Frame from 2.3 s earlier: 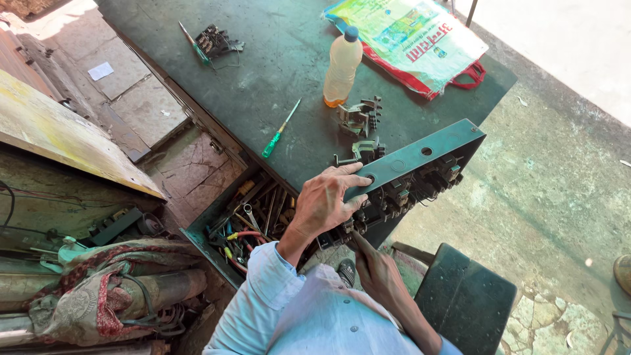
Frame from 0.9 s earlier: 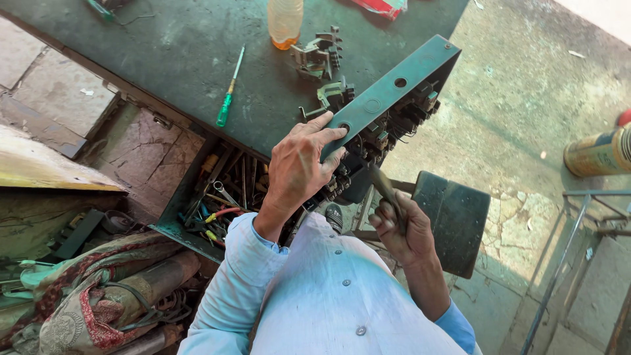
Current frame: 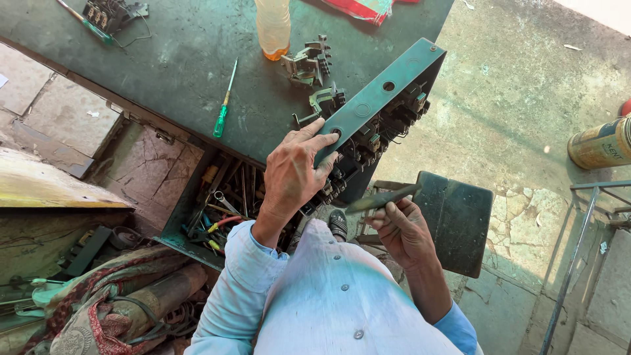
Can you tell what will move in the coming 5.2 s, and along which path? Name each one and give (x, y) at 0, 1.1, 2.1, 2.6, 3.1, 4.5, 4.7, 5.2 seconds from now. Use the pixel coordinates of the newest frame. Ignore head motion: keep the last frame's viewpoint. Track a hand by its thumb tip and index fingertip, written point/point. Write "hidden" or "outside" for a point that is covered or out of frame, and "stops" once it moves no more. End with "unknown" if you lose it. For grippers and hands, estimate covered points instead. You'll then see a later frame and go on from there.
flat metal hand file: (381, 199) (353, 212) (337, 205) (337, 202) (356, 210) (340, 206) (344, 213) (339, 207)
right hand: (391, 204)/(383, 199) (348, 223)/(341, 200) (336, 218)/(329, 190) (337, 212)/(328, 189) (359, 226)/(352, 207) (339, 223)/(339, 209) (337, 219)/(334, 195) (338, 221)/(336, 202)

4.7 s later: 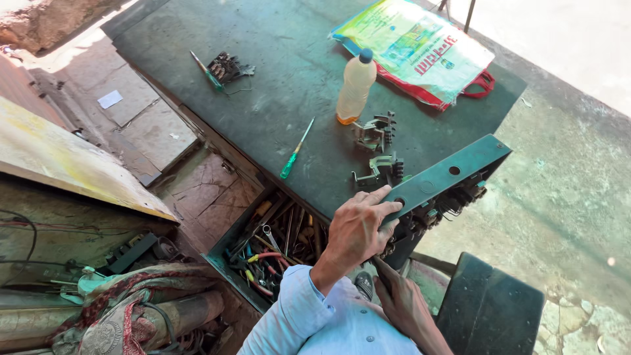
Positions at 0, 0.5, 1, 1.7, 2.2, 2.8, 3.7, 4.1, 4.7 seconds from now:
flat metal hand file: (382, 268) (378, 260) (378, 262) (378, 256) (379, 254) (379, 257) (387, 261) (378, 253) (378, 254)

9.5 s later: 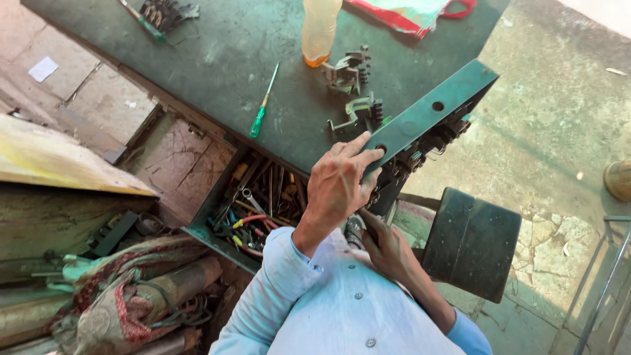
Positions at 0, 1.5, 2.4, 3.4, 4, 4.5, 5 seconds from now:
right hand: (361, 225)/(357, 201) (358, 224)/(357, 213) (357, 223)/(357, 216) (359, 229)/(357, 218) (359, 229)/(357, 215) (361, 228)/(356, 207) (360, 231)/(354, 212)

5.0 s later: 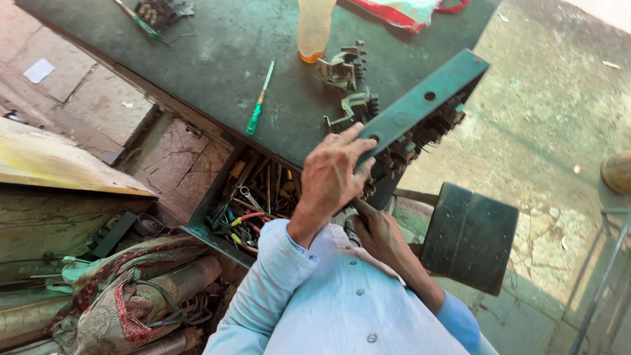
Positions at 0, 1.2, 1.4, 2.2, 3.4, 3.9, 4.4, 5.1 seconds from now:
flat metal hand file: (361, 207) (361, 208) (360, 204) (362, 210) (362, 209) (362, 207) (369, 218) (368, 213)
right hand: (358, 223)/(352, 204) (358, 220)/(354, 197) (357, 221)/(353, 205) (359, 220)/(353, 203) (360, 219)/(355, 193) (358, 222)/(359, 217) (363, 224)/(361, 215) (363, 223)/(358, 202)

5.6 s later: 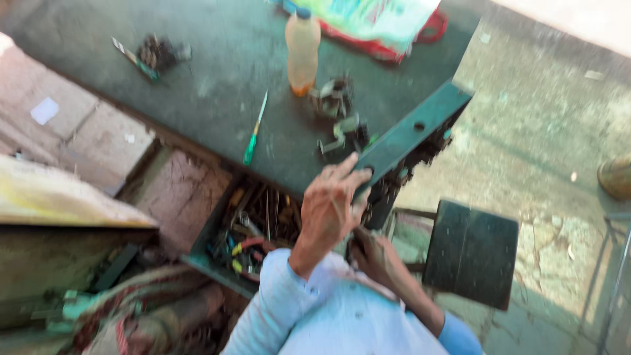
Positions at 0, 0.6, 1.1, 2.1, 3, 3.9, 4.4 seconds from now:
teal metal panel with electrical switchgear: (396, 157) (399, 151) (396, 153) (398, 150) (398, 151) (399, 150) (393, 143)
flat metal hand file: (359, 235) (359, 229) (364, 236) (363, 233) (362, 234) (362, 234) (362, 212)
left hand: (366, 193)/(366, 171) (369, 188)/(369, 169) (366, 186)/(366, 165) (368, 186)/(366, 166) (369, 187)/(367, 167) (369, 172)/(367, 165) (351, 163)/(350, 155)
right hand: (358, 247)/(352, 228) (356, 244)/(354, 234) (369, 252)/(361, 227) (361, 245)/(358, 226) (359, 243)/(355, 225) (361, 245)/(354, 221) (360, 229)/(350, 207)

